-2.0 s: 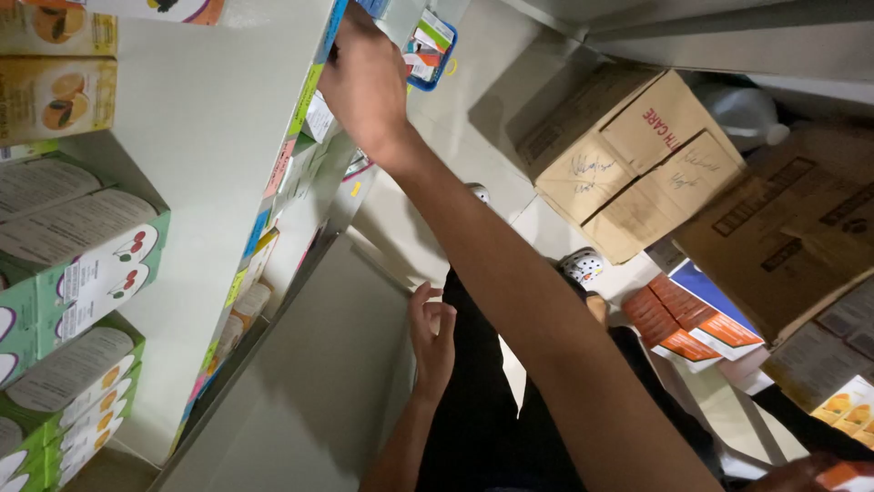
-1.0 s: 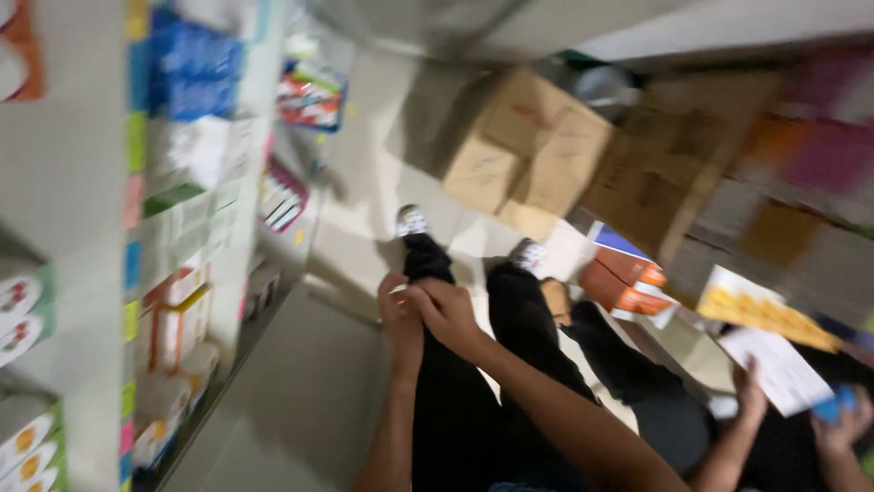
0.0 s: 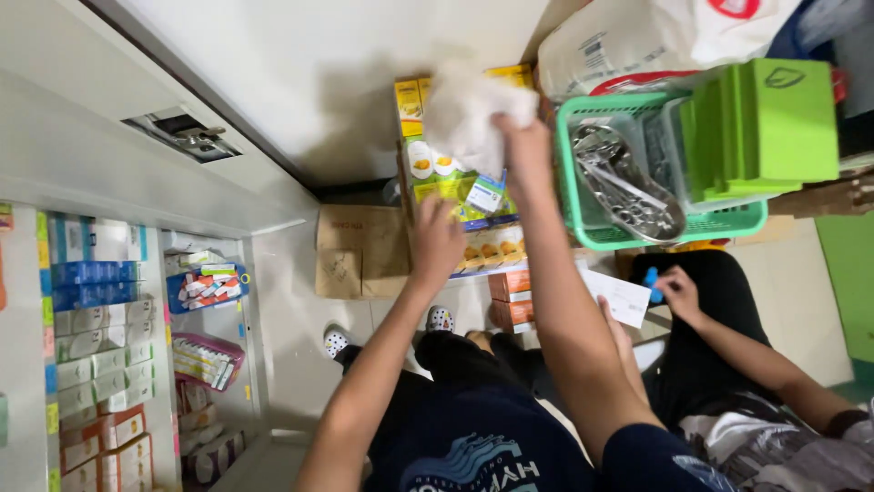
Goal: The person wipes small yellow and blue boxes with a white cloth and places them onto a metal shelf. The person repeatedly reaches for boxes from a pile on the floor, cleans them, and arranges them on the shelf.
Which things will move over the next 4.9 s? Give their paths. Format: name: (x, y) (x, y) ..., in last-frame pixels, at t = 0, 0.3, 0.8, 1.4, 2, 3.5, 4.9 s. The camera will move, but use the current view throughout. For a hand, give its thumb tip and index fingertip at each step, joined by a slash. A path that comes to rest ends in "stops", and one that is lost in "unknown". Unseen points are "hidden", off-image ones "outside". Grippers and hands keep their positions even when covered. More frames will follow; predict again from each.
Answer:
white cloth: (471, 112) (595, 145) (456, 226) (377, 297) (413, 314) (419, 267) (451, 150)
small blue and white box: (485, 194) (499, 175) (455, 239) (384, 342) (364, 310) (375, 283) (344, 289)
left hand: (458, 220)/(457, 203) (506, 197)/(494, 162) (431, 232)/(438, 216) (351, 305)/(359, 283) (348, 301)/(348, 276) (393, 275)/(366, 242) (364, 299)/(327, 267)
right hand: (499, 119)/(506, 112) (635, 142)/(606, 119) (476, 249)/(455, 211) (418, 342)/(378, 305) (422, 322)/(409, 300) (424, 309)/(425, 284) (459, 178)/(457, 147)

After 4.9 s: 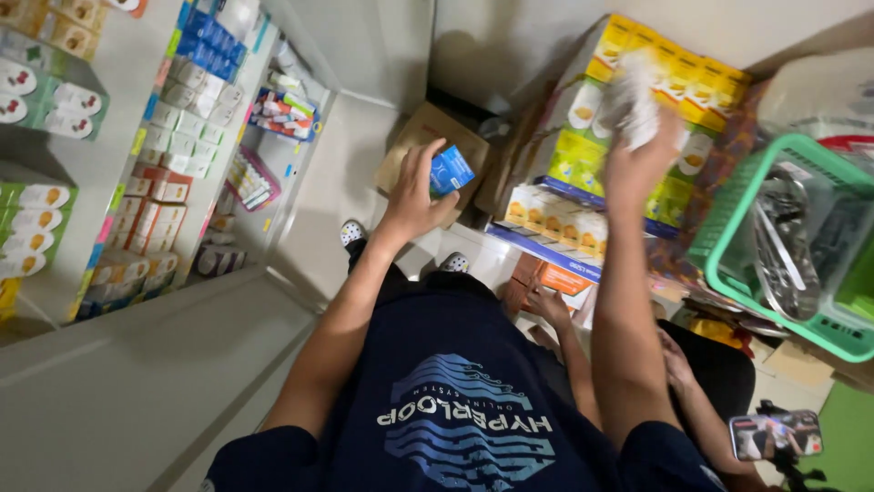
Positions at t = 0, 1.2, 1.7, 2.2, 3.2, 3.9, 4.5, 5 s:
white cloth: (634, 98) hidden hidden hidden (660, 89) outside (638, 141) (569, 146)
small blue and white box: (645, 170) (645, 170) (645, 170) (645, 170) (645, 170) (662, 151) hidden hidden
left hand: (454, 193)/(443, 141) (307, 194)/(299, 191) (305, 204)/(303, 200) (302, 196)/(297, 191) (411, 190)/(406, 171) (661, 174)/(673, 136) (544, 134)/(546, 127) (502, 155)/(503, 137)

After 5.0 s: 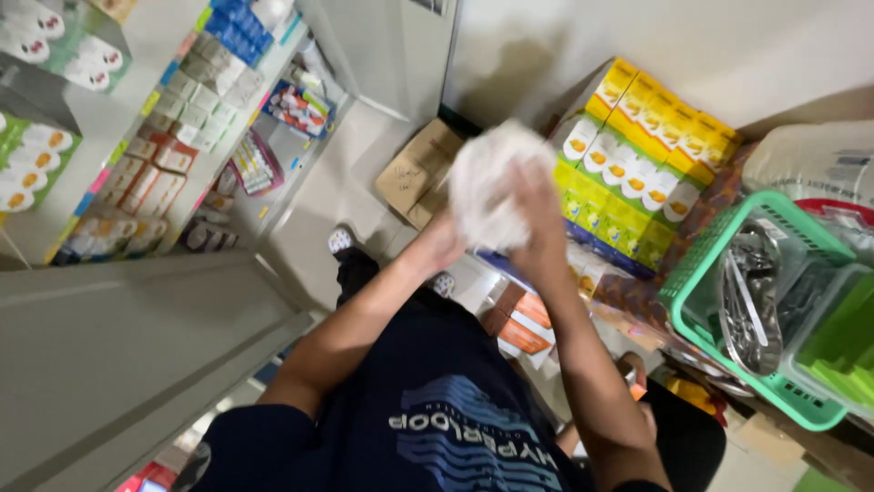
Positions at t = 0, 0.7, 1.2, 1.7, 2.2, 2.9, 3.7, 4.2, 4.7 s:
white cloth: (494, 184) (473, 214) (464, 202) (496, 245) (497, 211) (607, 211) (542, 122) hidden hidden
small blue and white box: hidden hidden hidden (462, 214) (483, 252) (487, 234) (369, 183) (267, 50) (221, 5)
left hand: (469, 186)/(475, 171) (471, 198)/(475, 168) (461, 200)/(475, 180) (444, 191)/(449, 167) (487, 233)/(489, 215) (503, 268)/(491, 206) (374, 187)/(370, 153) (299, 198)/(283, 188) (296, 187)/(289, 187)
right hand: (504, 221)/(505, 175) (457, 242)/(510, 190) (464, 262)/(475, 194) (472, 262)/(484, 252) (499, 230)/(507, 214) (597, 224)/(603, 217) (373, 192)/(380, 179) (283, 67)/(284, 62) (220, 8)/(221, 3)

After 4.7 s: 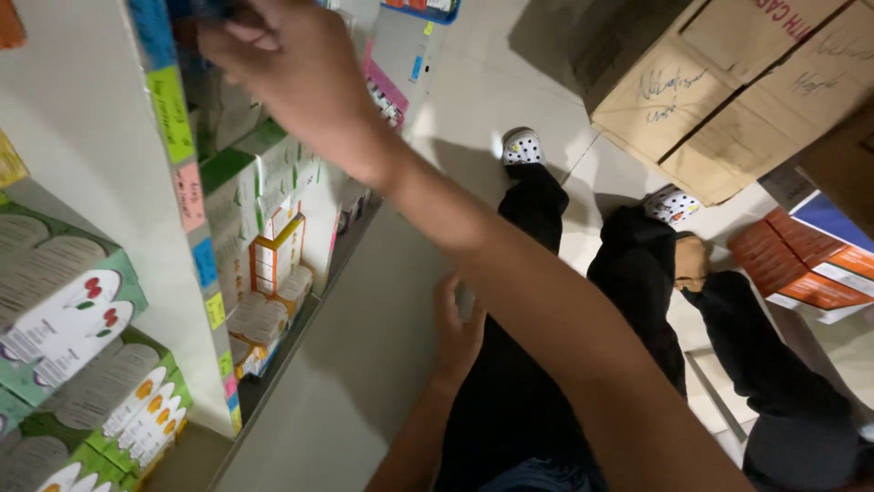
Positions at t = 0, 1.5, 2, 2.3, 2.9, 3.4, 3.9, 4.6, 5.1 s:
left hand: (483, 298)/(463, 274) (717, 424)/(716, 387) outside outside outside outside outside outside outside
right hand: (209, 39)/(200, 17) outside outside outside outside outside outside outside outside

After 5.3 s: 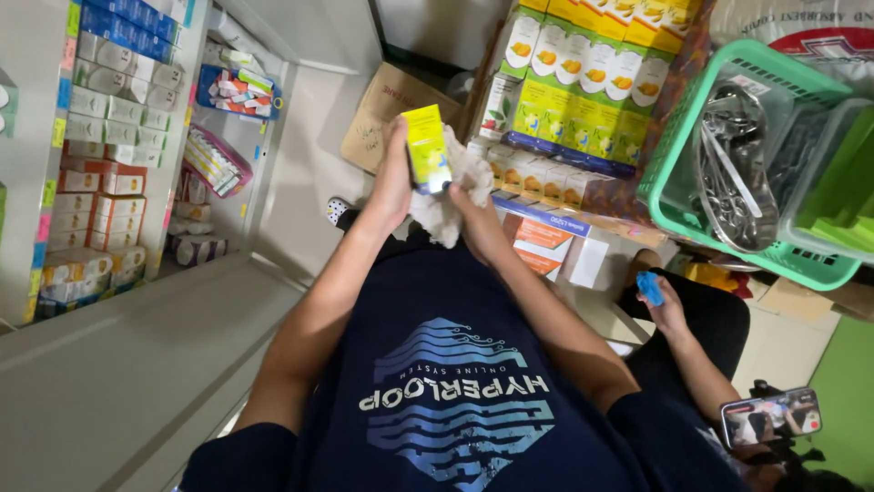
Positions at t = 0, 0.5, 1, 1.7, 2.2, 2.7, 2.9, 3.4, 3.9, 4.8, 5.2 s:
white cloth: (456, 189) (437, 109) (367, 119) (385, 130) (420, 130) (442, 156) (448, 161) (448, 182) (448, 190) (420, 157) (402, 160)
yellow-green box with blue stripe: (427, 148) (401, 155) (335, 164) (345, 145) (375, 148) (390, 149) (391, 156) (410, 179) (410, 185) (373, 174) (360, 157)
left hand: (401, 114)/(407, 112) (407, 137)/(395, 114) (314, 154)/(318, 127) (341, 127)/(329, 102) (329, 114)/(366, 103) (353, 122)/(377, 109) (355, 131)/(370, 117) (380, 161)/(395, 155) (382, 173)/(387, 166) (331, 172)/(339, 159) (322, 158)/(327, 131)
right hand: (438, 176)/(456, 166) (416, 146)/(436, 120) (350, 139)/(369, 129) (374, 156)/(395, 124) (421, 133)/(407, 135) (432, 174)/(434, 151) (441, 173)/(438, 156) (419, 195)/(430, 172) (420, 196)/(439, 176) (417, 167)/(411, 161) (387, 185)/(396, 146)

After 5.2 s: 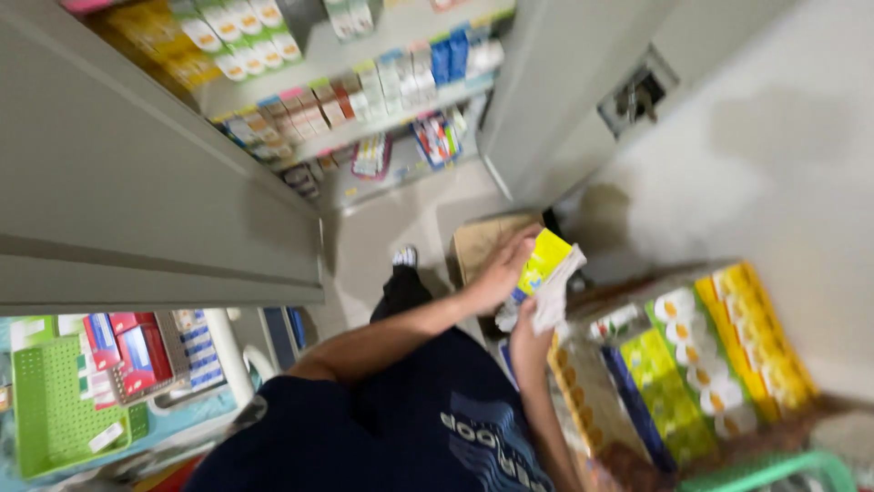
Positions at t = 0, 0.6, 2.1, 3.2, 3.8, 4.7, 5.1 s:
white cloth: (554, 290) (597, 272) (543, 271) (567, 275) (562, 289) (561, 290) (551, 336)
yellow-green box with blue stripe: (541, 264) (559, 265) (509, 279) (539, 249) (541, 259) (534, 281) (543, 317)
left hand: (529, 243)/(537, 232) (557, 255)/(553, 234) (514, 253)/(513, 218) (542, 259)/(536, 227) (536, 246)/(544, 235) (535, 270)/(544, 249) (528, 363)/(558, 280)
right hand: (533, 294)/(557, 279) (587, 283)/(568, 283) (528, 274)/(531, 276) (554, 267)/(556, 277) (574, 276)/(543, 273) (534, 292)/(529, 298) (554, 319)/(531, 320)

